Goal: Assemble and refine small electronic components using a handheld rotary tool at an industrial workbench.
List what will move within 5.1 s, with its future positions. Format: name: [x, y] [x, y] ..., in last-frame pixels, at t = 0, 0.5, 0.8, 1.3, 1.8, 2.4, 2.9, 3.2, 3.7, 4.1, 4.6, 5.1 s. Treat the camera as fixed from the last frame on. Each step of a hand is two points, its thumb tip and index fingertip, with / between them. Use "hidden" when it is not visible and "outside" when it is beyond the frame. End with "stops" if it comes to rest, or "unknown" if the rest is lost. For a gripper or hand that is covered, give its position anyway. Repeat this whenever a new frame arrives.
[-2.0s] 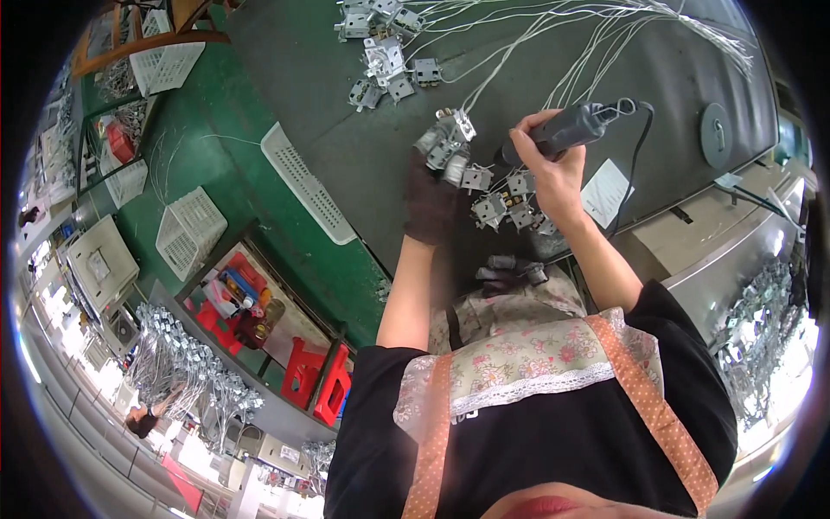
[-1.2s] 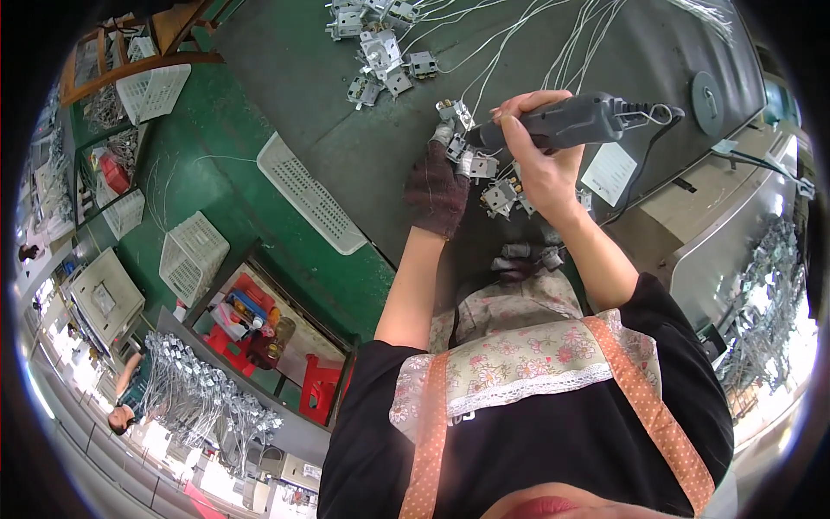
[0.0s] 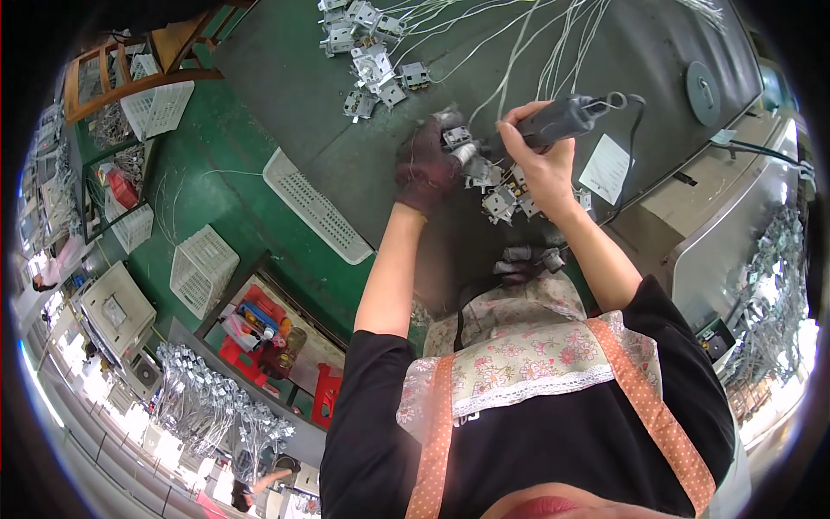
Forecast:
dark gray corded rotary tool: [547, 126] [541, 116] [538, 113] [542, 100] [531, 96] [551, 113] [538, 110] [539, 104] [527, 97] [528, 95] [533, 107] [544, 113]
metal thermostat with thin wire: [455, 136] [450, 137] [451, 136] [450, 136] [475, 154] [475, 154] [475, 154] [475, 154] hidden hidden hidden hidden
metal thermostat with thin wire: [414, 77] [414, 77] [414, 77] [414, 77] [411, 67] [448, 131] [447, 134] [449, 132] [467, 149] stops
metal thermostat with thin wire: hidden hidden hidden hidden hidden hidden hidden hidden hidden hidden [451, 105] [446, 128]
left hand: [468, 149]/[451, 122] [459, 150]/[445, 130] [461, 148]/[447, 128] [456, 148]/[443, 127] [417, 93]/[405, 80] [454, 149]/[440, 129] [455, 149]/[442, 130] [456, 150]/[445, 129] [470, 180]/[458, 153] [405, 104]/[395, 63] [457, 122]/[447, 97] [456, 143]/[438, 125]
right hand: [501, 129]/[512, 123] [490, 113]/[501, 106] [487, 111]/[498, 106] [491, 97]/[499, 93] [490, 93]/[498, 95] [496, 106]/[508, 99] [485, 109]/[497, 100] [486, 102]/[495, 100] [483, 97]/[492, 97] [486, 96]/[496, 96] [493, 109]/[503, 107] [493, 110]/[508, 93]

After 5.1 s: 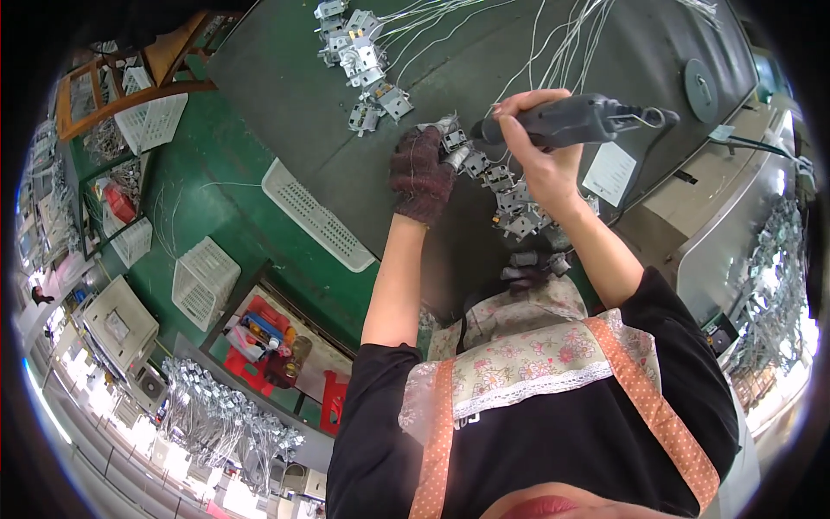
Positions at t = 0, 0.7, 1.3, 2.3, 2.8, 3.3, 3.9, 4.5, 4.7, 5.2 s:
dark gray corded rotary tool: [554, 123] [549, 115] [526, 96] [530, 103] [533, 101] [538, 99] [538, 99] [538, 110] [543, 108] [557, 116]
metal thermostat with thin wire: [394, 103] [394, 103] [394, 103] [417, 107] [438, 122] [438, 122] [438, 122] [450, 121] [457, 124] [446, 126]
metal thermostat with thin wire: hidden hidden hidden hidden [395, 86] [406, 99] stops
left hand: [461, 150]/[443, 132] [461, 152]/[442, 134] [449, 140]/[426, 119] [409, 121]/[388, 101] [423, 106]/[361, 96] [395, 78]/[344, 58] [408, 141]/[395, 130] [437, 127]/[430, 117] [465, 136]/[451, 118] [453, 139]/[438, 118]
right hand: [502, 120]/[518, 102] [497, 111]/[510, 103] [482, 98]/[493, 98] [485, 106]/[496, 98] [490, 104]/[501, 96] [495, 100]/[504, 97] [496, 96]/[504, 99] [501, 115]/[507, 108] [501, 114]/[508, 109] [499, 113]/[513, 97]

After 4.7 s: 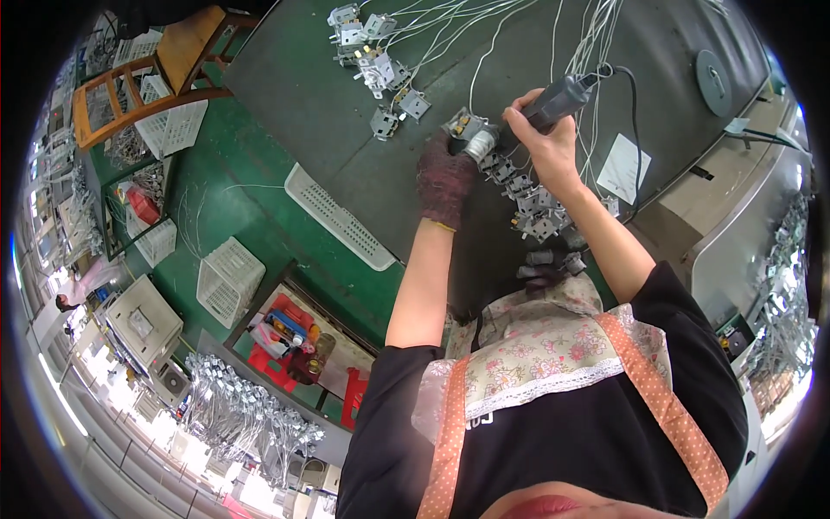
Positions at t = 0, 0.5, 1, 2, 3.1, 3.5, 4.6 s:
dark gray corded rotary tool: [549, 108] [558, 116] [547, 108] [524, 100] [506, 126] [503, 125] [547, 89]
metal thermostat with thin wire: [466, 127] [455, 129] [456, 128] [464, 146] hidden hidden hidden
metal thermostat with thin wire: [384, 123] [384, 123] [384, 123] [386, 121] [437, 144] [439, 145] [476, 143]
metal thermostat with thin wire: [414, 104] [414, 104] [414, 104] [414, 104] [414, 104] [414, 104] [440, 127]
left hand: [476, 138]/[462, 121] [464, 142]/[449, 122] [467, 140]/[451, 121] [415, 136]/[379, 126] [452, 159]/[432, 142] [453, 159]/[432, 141] [455, 138]/[434, 121]
right hand: [508, 116]/[515, 110] [501, 116]/[513, 100] [495, 107]/[510, 91] [476, 109]/[486, 107] [455, 135]/[462, 114] [451, 138]/[458, 118] [495, 83]/[508, 73]

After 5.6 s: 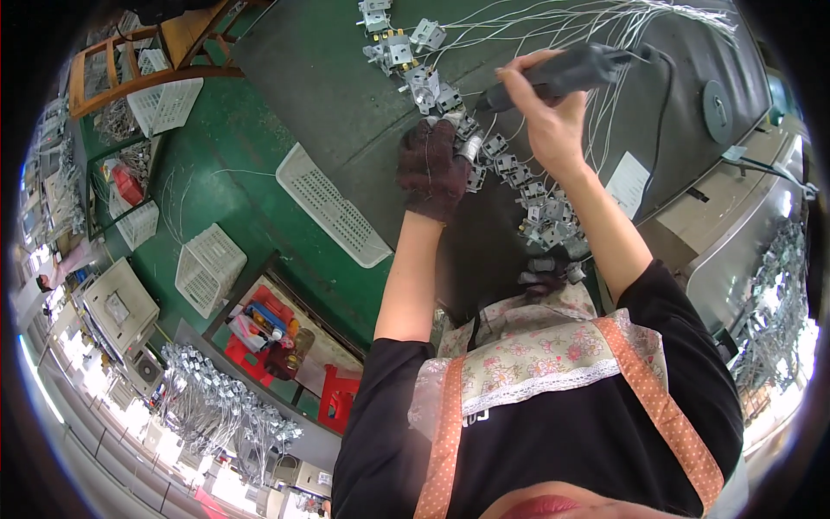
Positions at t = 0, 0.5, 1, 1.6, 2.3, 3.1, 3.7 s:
dark gray corded rotary tool: [554, 78] [534, 90] [577, 120] [578, 106] [570, 93] [533, 83] [536, 81]
metal thermostat with thin wire: [447, 99] [448, 97] [470, 118] [467, 116] [472, 120] [476, 129] [476, 129]
metal thermostat with thin wire: hidden hidden [434, 94] [434, 94] [434, 94] [437, 89] [445, 116]
left hand: [468, 143]/[450, 124] [446, 122]/[450, 93] [469, 142]/[455, 113] [469, 138]/[460, 109] [475, 138]/[465, 109] [457, 98]/[416, 73] [456, 127]/[438, 109]
right hand: [501, 75]/[508, 76] [486, 93]/[496, 90] [522, 110]/[543, 95] [518, 101]/[539, 80] [510, 89]/[519, 81] [487, 92]/[498, 88] [482, 81]/[492, 69]

